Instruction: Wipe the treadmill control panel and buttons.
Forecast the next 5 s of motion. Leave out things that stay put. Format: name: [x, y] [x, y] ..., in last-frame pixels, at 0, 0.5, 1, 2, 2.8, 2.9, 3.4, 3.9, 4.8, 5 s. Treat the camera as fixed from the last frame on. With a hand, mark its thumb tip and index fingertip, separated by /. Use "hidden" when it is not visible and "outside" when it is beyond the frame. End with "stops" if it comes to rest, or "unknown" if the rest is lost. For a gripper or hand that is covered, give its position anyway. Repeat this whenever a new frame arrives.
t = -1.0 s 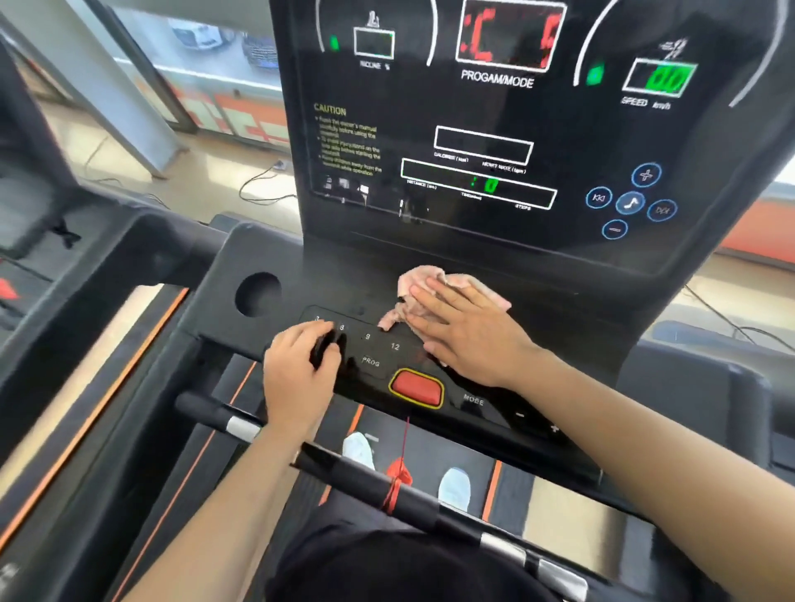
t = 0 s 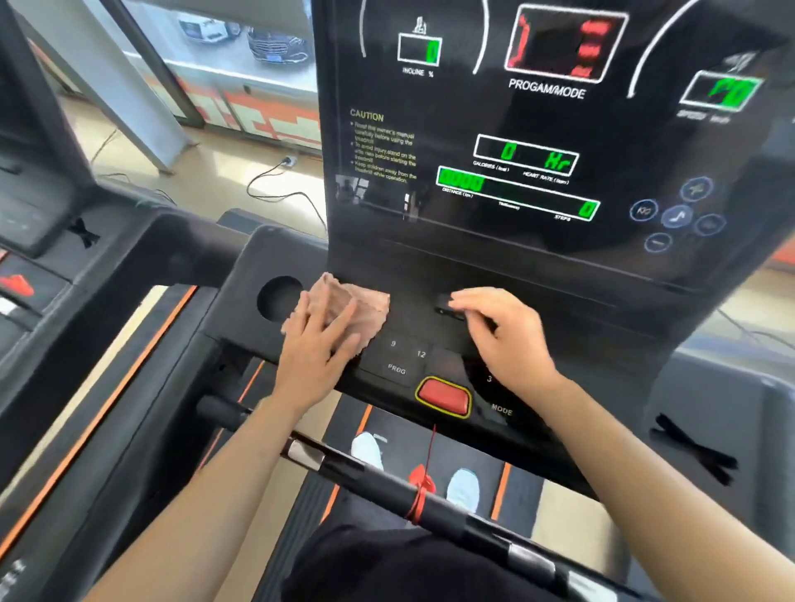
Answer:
pink cleaning cloth: [348, 310] [432, 349] [615, 452] [614, 456] [417, 466] [402, 470] [505, 374] [408, 356] [441, 461] [443, 463]
left hand: [352, 334]/[354, 302] [437, 380]/[440, 344] [606, 473]/[632, 466] [374, 420]/[380, 392] [360, 439]/[375, 391] [361, 444]/[374, 395] [372, 448]/[381, 394] [362, 443]/[375, 396] [375, 489]/[384, 461] [374, 505]/[382, 466]
right hand: [477, 311]/[454, 304] [605, 411]/[608, 388] [655, 488]/[658, 449] [622, 471]/[622, 461] [422, 459]/[417, 469] [402, 467]/[394, 479] [517, 378]/[506, 359] [424, 368]/[408, 369] [458, 451]/[461, 398] [461, 444]/[459, 397]

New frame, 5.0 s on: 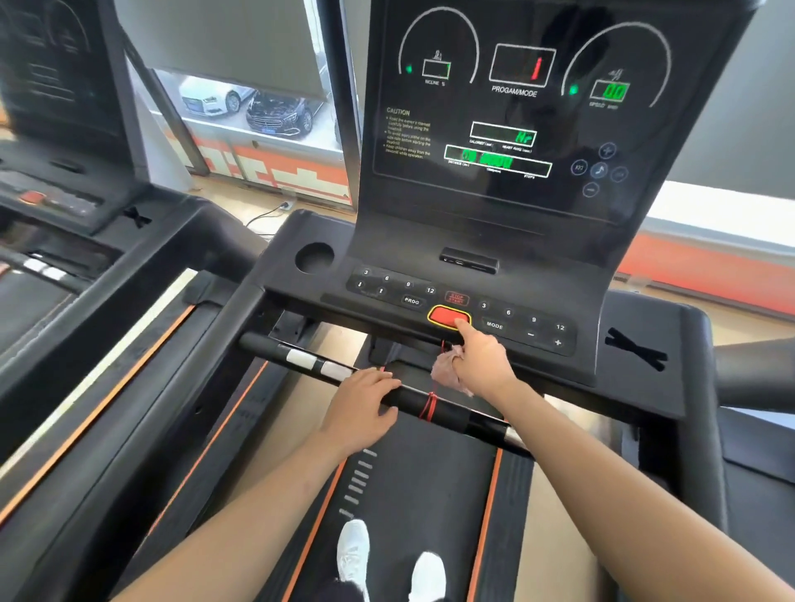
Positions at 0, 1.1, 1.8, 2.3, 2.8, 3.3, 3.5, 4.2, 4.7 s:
pink cleaning cloth: [448, 369] outside outside outside hidden outside outside outside outside
left hand: [394, 405]/[399, 379] outside outside unknown
right hand: [463, 348]/[458, 319] outside outside outside unknown

